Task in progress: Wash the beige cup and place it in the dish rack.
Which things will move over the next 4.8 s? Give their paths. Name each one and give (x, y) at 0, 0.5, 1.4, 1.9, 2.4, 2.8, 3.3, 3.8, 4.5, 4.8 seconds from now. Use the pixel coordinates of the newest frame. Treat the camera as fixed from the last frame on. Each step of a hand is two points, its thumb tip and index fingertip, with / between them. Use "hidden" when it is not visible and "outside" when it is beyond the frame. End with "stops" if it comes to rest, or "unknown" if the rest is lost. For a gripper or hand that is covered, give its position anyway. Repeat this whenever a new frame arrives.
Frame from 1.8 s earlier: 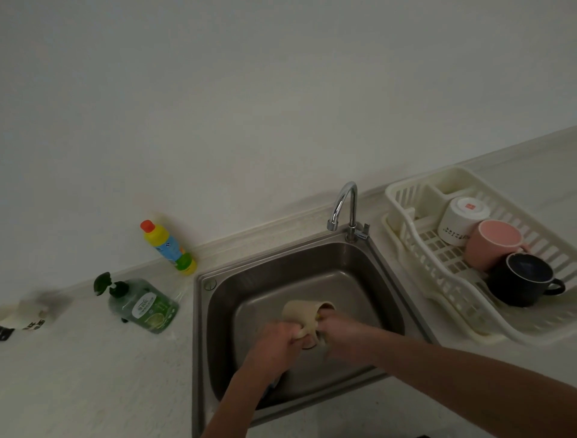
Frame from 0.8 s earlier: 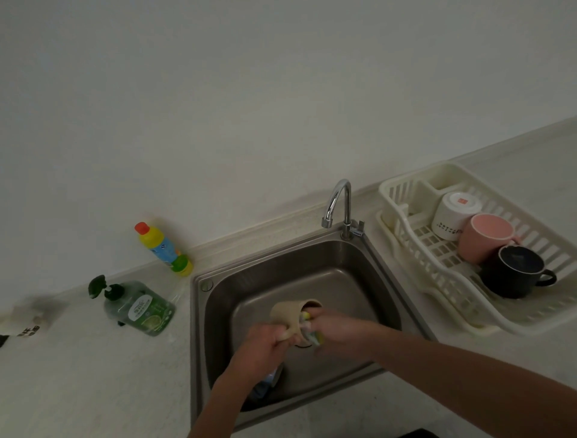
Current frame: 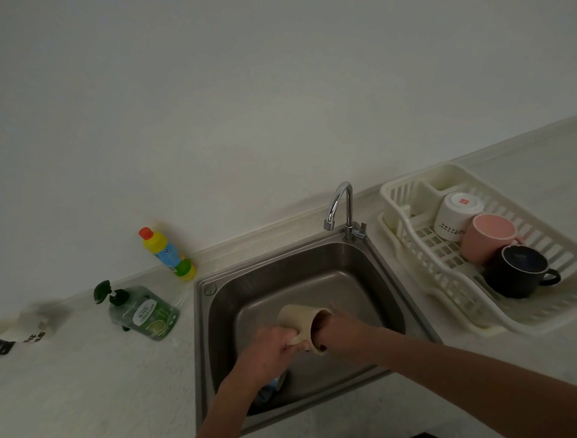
beige mug: (302, 324) (306, 324) (294, 316) (292, 311) (295, 312) (297, 316) (299, 315) (309, 320) (309, 317) (316, 327)
left hand: (306, 341)/(289, 355) (307, 342)/(293, 354) (297, 333)/(281, 347) (296, 324)/(279, 336) (300, 328)/(287, 341) (302, 332)/(291, 346) (304, 329)/(292, 344) (313, 336)/(302, 346) (317, 336)/(304, 349) (320, 343)/(305, 353)
right hand: (325, 341)/(315, 334) (334, 343)/(322, 337) (318, 333)/(306, 327) (322, 329)/(311, 329) (322, 329)/(311, 326) (320, 335)/(310, 335) (319, 331)/(310, 326) (333, 342)/(325, 337) (310, 329)/(302, 323) (327, 345)/(315, 333)

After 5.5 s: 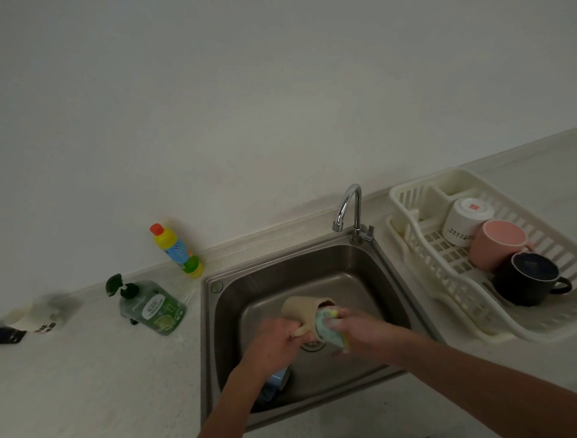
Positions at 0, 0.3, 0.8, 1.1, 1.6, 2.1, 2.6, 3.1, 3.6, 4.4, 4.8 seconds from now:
beige mug: (307, 314) (314, 317) (310, 309) (310, 311) (310, 309) (286, 317) (300, 315) (310, 317) (304, 299) (292, 302) (289, 303)
yellow and green sponge: (330, 327) (328, 328) (326, 330) (324, 331) (323, 332) (334, 295) (308, 293) (304, 296) (306, 279) (296, 279) (294, 283)
left hand: (312, 334)/(302, 344) (321, 335)/(305, 345) (318, 331)/(299, 336) (315, 333)/(297, 338) (314, 329)/(298, 334) (290, 326)/(281, 334) (300, 330)/(289, 332) (310, 328)/(298, 331) (300, 302)/(305, 295) (286, 300)/(288, 294) (283, 303)/(284, 294)
right hand: (319, 323)/(313, 315) (318, 330)/(310, 321) (314, 327)/(305, 325) (325, 334)/(315, 329) (328, 330)/(317, 328) (340, 287)/(331, 282) (311, 308)/(297, 284) (318, 306)/(292, 280) (318, 323)/(297, 275) (299, 306)/(275, 265) (299, 310)/(277, 270)

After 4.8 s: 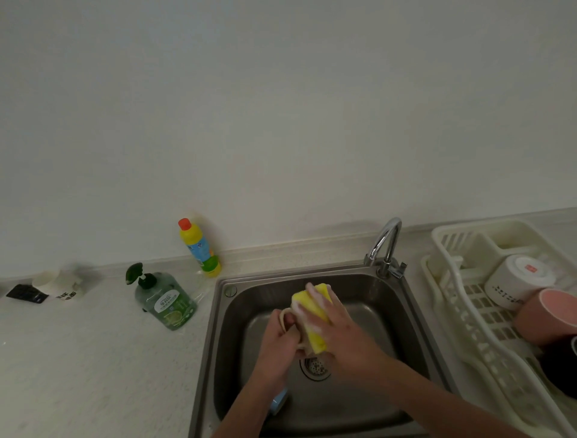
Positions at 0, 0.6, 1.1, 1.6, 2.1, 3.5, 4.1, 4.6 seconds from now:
beige mug: (304, 334) (314, 322) (313, 321) (312, 326) (310, 347) (316, 338) (315, 326) (314, 325)
yellow and green sponge: (314, 315) (338, 312) (333, 316) (326, 325) (321, 332) (326, 314) (337, 314) (333, 309)
right hand: (313, 345)/(299, 297) (313, 357)/(324, 287) (317, 345)/(313, 300) (311, 353)/(310, 305) (319, 364)/(304, 312) (308, 360)/(315, 290) (311, 356)/(326, 289) (315, 343)/(324, 284)

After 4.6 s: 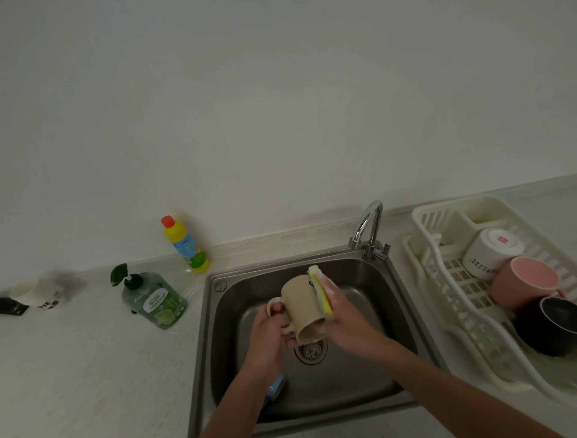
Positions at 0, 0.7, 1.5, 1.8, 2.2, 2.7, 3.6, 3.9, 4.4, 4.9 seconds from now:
beige mug: (304, 309) (302, 315) (297, 323) (301, 314) (305, 312) (306, 314) (301, 308) (309, 313) (308, 311) (308, 308)
yellow and green sponge: (321, 292) (307, 292) (302, 304) (315, 305) (322, 301) (317, 305) (317, 300) (318, 292) (317, 294) (326, 291)
left hand: (288, 319)/(291, 307) (286, 315)/(290, 308) (286, 310)/(290, 311) (282, 315)/(286, 308) (286, 317)/(290, 309) (290, 316)/(293, 310) (284, 312)/(286, 305) (292, 317)/(295, 307) (290, 307)/(294, 304) (290, 309)/(293, 302)
right hand: (306, 325)/(310, 268) (298, 331)/(296, 270) (297, 340)/(290, 286) (299, 344)/(309, 280) (303, 342)/(315, 276) (314, 339)/(308, 284) (313, 330)/(311, 279) (307, 331)/(311, 271) (308, 328)/(312, 271) (305, 328)/(321, 269)

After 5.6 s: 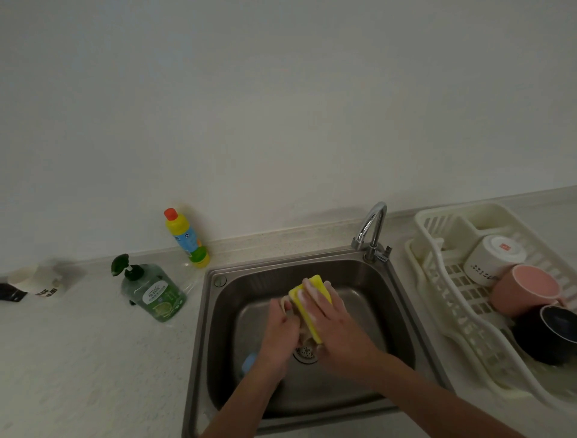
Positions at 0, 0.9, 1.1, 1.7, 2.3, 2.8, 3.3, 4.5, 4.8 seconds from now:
beige mug: (301, 321) (303, 325) (315, 316) (303, 310) (302, 312) (294, 308) (294, 320) (296, 325) (302, 312)
yellow and green sponge: (311, 305) (314, 303) (328, 294) (322, 301) (313, 305) (306, 306) (304, 309) (305, 307) (320, 305)
left hand: (292, 307)/(295, 307) (296, 309)/(297, 308) (295, 315)/(297, 309) (282, 312)/(285, 305) (287, 311)/(288, 305) (278, 308)/(280, 302) (281, 306)/(284, 307) (289, 312)/(292, 310) (284, 312)/(287, 305)
right hand: (314, 338)/(302, 285) (319, 341)/(308, 281) (309, 343)/(324, 272) (310, 347)/(306, 282) (316, 338)/(307, 282) (309, 343)/(301, 284) (311, 349)/(297, 291) (302, 346)/(299, 289) (308, 349)/(319, 283)

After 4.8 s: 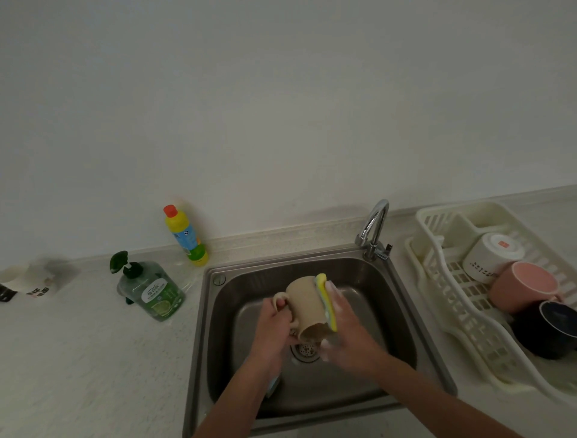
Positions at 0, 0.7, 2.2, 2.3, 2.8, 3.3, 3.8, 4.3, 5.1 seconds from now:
beige mug: (307, 309) (300, 322) (340, 309) (332, 310) (315, 305) (293, 314) (294, 309) (285, 302) (295, 313)
yellow and green sponge: (326, 302) (310, 302) (346, 277) (344, 282) (327, 286) (303, 295) (311, 291) (305, 301) (316, 307)
left hand: (289, 309)/(292, 302) (290, 307)/(293, 307) (329, 321)/(340, 314) (325, 324)/(329, 312) (314, 311)/(319, 293) (284, 313)/(287, 302) (274, 313)/(280, 305) (271, 316)/(273, 304) (281, 328)/(282, 314)
right hand: (315, 346)/(325, 280) (309, 344)/(305, 284) (340, 318)/(331, 265) (339, 320)/(330, 266) (331, 315)/(316, 279) (304, 317)/(300, 279) (301, 314)/(298, 281) (299, 327)/(290, 290) (301, 339)/(296, 297)

